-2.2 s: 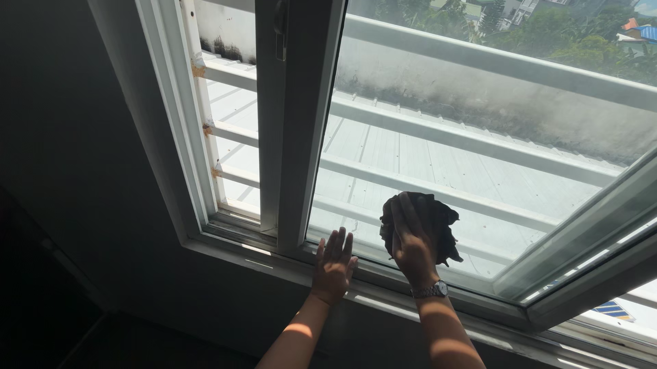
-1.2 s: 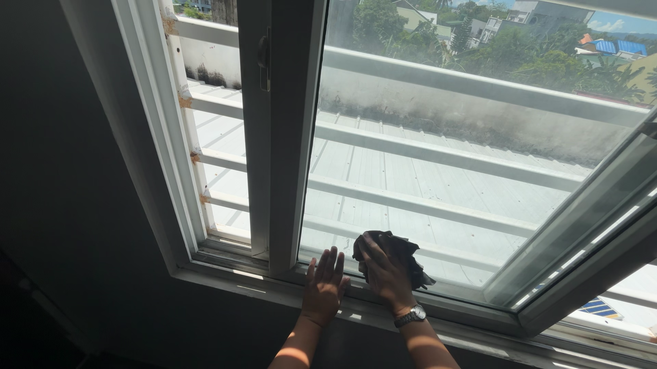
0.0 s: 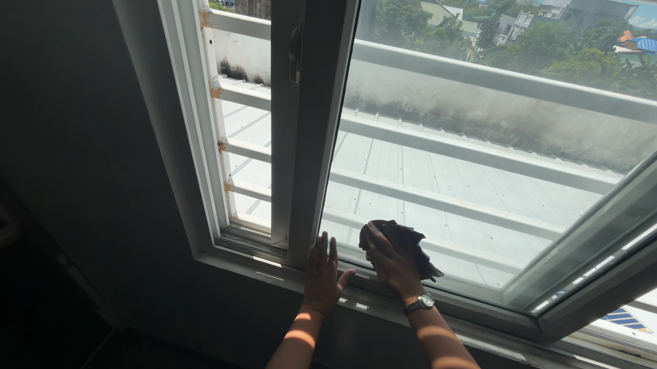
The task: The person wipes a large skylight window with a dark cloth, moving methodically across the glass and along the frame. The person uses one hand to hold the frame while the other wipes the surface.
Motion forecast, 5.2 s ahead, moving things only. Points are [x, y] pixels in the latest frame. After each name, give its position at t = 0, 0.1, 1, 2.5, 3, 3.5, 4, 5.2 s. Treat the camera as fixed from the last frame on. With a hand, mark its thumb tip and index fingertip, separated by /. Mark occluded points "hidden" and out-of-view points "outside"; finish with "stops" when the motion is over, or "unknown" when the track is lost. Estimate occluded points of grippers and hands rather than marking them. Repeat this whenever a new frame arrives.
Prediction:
dark cleaning cloth: [400, 247] [404, 245] [403, 246] [497, 270] [505, 282] [522, 283] [534, 282] [548, 275]
left hand: [355, 271]/[330, 238] [355, 272]/[331, 238] [351, 268]/[343, 241] [426, 278]/[420, 248] [423, 279]/[417, 251] stops
right hand: [372, 251]/[364, 235] [370, 249]/[366, 228] [376, 256]/[369, 247] [463, 272]/[461, 254] [475, 281]/[478, 262] [499, 278]/[511, 258] [514, 283]/[540, 257] [532, 278]/[553, 252]

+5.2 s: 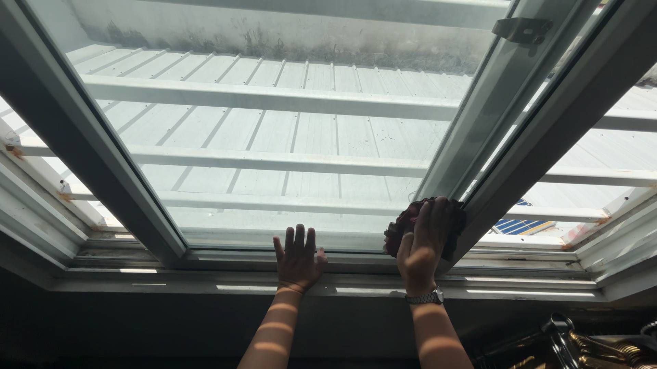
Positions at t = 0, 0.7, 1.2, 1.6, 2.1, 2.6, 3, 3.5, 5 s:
dark cleaning cloth: [426, 227] [429, 222] [420, 224] [395, 242] [382, 250] [374, 251] [385, 235] [402, 226] [427, 239]
left hand: [321, 250]/[311, 227] [321, 252]/[311, 231] [321, 252]/[311, 229] [321, 254]/[311, 229] [320, 254]/[311, 230] [320, 255]/[311, 230] [319, 254]/[310, 230] [318, 254]/[308, 229] [366, 258]/[368, 227]
right hand: [415, 231]/[428, 202] [410, 223]/[426, 199] [401, 231]/[410, 203] [369, 238]/[377, 220] [365, 249]/[358, 234] [355, 251]/[345, 238] [366, 241]/[361, 221] [386, 235]/[384, 208] [410, 239]/[412, 214]

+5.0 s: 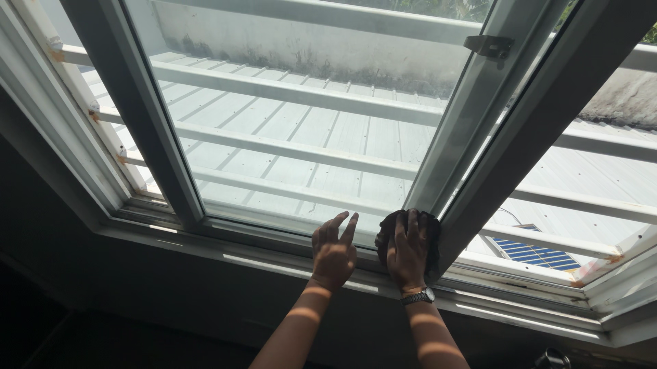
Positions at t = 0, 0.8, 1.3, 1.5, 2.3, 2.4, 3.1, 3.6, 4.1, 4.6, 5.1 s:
dark cleaning cloth: [409, 239] [418, 236] [425, 244] [423, 238] [412, 229] [412, 229] [414, 228] [438, 221] [474, 235] [462, 253] [465, 246]
sliding window pane with dark frame: [320, 125] [317, 123] [322, 127] [322, 127] [319, 124] [318, 124] [317, 120] [317, 126] [336, 128] [354, 129] [354, 129]
sliding window pane with metal latch: [300, 118] [298, 114] [304, 118] [306, 119] [304, 116] [303, 117] [302, 113] [301, 118] [320, 121] [337, 122] [337, 122]
left hand: [350, 244]/[355, 215] [358, 250]/[365, 215] [361, 219]/[349, 194] [360, 216]/[351, 192] [357, 214]/[351, 191] [357, 214]/[350, 191] [356, 214]/[349, 191] [359, 217]/[350, 189] [427, 225]/[435, 205] [448, 229]/[457, 203] [445, 227]/[454, 207]
right hand: [395, 237]/[398, 214] [415, 231]/[416, 215] [404, 241]/[404, 218] [404, 236]/[403, 211] [395, 232]/[394, 208] [395, 231]/[394, 208] [395, 225]/[392, 206] [419, 224]/[415, 200] [465, 236]/[468, 217] [478, 230]/[496, 206] [478, 224]/[472, 212]

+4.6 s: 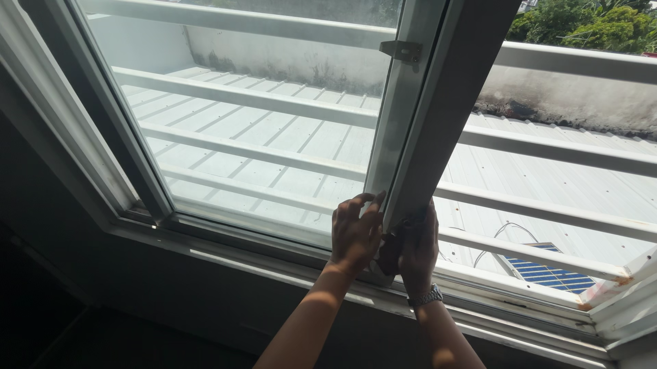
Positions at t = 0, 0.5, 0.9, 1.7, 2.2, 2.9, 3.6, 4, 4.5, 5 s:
dark cleaning cloth: [397, 247] [411, 243] [416, 245] [405, 250] [392, 255] [429, 249] [406, 244] [405, 246] [405, 243] [405, 235]
left hand: [380, 223]/[384, 196] [377, 220]/[384, 200] [382, 219]/[384, 201] [389, 224]/[381, 198] [388, 229]/[386, 207] [390, 229]/[391, 204] [398, 225]/[388, 196] [403, 223]/[386, 194] [397, 215]/[391, 192] [420, 222]/[398, 188]
right hand: [413, 225]/[431, 200] [424, 221]/[420, 208] [430, 219]/[419, 210] [418, 216]/[407, 213] [424, 215]/[410, 211] [418, 214]/[414, 209] [411, 218]/[402, 207] [404, 217]/[391, 212] [419, 225]/[410, 208] [389, 205]/[383, 212]

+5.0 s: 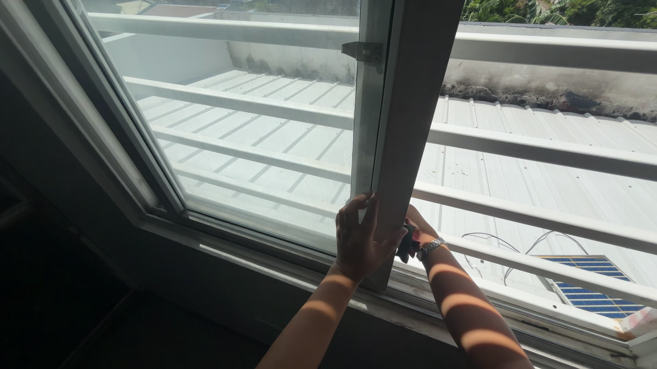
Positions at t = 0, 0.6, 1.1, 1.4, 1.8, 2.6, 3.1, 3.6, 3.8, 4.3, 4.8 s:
dark cleaning cloth: [409, 240] [404, 246] [399, 252] [409, 236] [392, 237] [390, 245] [383, 244] [379, 241] [389, 243] [404, 252] [432, 242]
sliding window pane with dark frame: [259, 128] [259, 128] [259, 128] [259, 128] [259, 128] [259, 128] [259, 128] [259, 128] [257, 130] [273, 131] [293, 128]
left hand: [403, 228]/[374, 192] [402, 226]/[372, 187] [395, 231]/[369, 194] [363, 232]/[364, 200] [337, 233]/[343, 205] [309, 245]/[315, 218] [306, 257]/[314, 225] [338, 252]/[351, 225] [351, 260]/[371, 243] [367, 261]/[384, 226] [388, 258]/[408, 233]
right hand: [392, 207]/[386, 215] [370, 207]/[369, 202] [385, 220]/[384, 218] [432, 226]/[418, 213] [382, 234]/[395, 218] [361, 233]/[365, 211] [354, 241]/[358, 218] [366, 235]/[405, 226] [371, 233]/[408, 223] [390, 245]/[419, 231] [411, 235]/[425, 241]

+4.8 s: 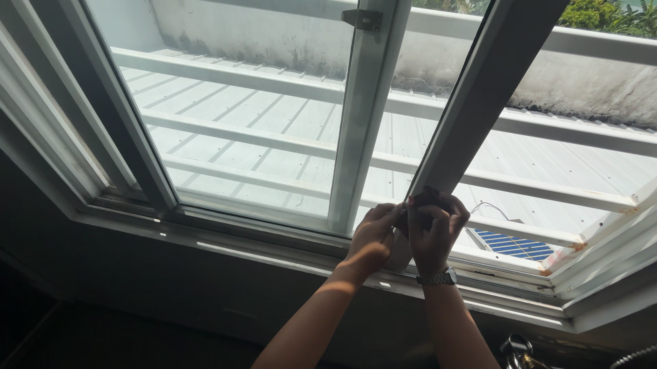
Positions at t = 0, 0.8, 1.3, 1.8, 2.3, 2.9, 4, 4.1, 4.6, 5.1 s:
dark cleaning cloth: [428, 210] [420, 196] [429, 187] [433, 195] [437, 201] [435, 218] [471, 191] [474, 188] [469, 192] [472, 185]
left hand: [388, 229]/[406, 205] [385, 212]/[386, 192] [377, 213]/[381, 192] [354, 210]/[361, 181] [373, 210]/[382, 186] [374, 212]/[383, 193] [376, 207]/[385, 185] stops
right hand: [409, 206]/[423, 210] [417, 204]/[420, 175] [422, 191]/[422, 188] [407, 206]/[408, 183] [407, 205]/[409, 186] [402, 217]/[403, 209] [462, 160]/[444, 155] [445, 158]/[434, 148] [445, 173]/[433, 163] [504, 177]/[456, 148]

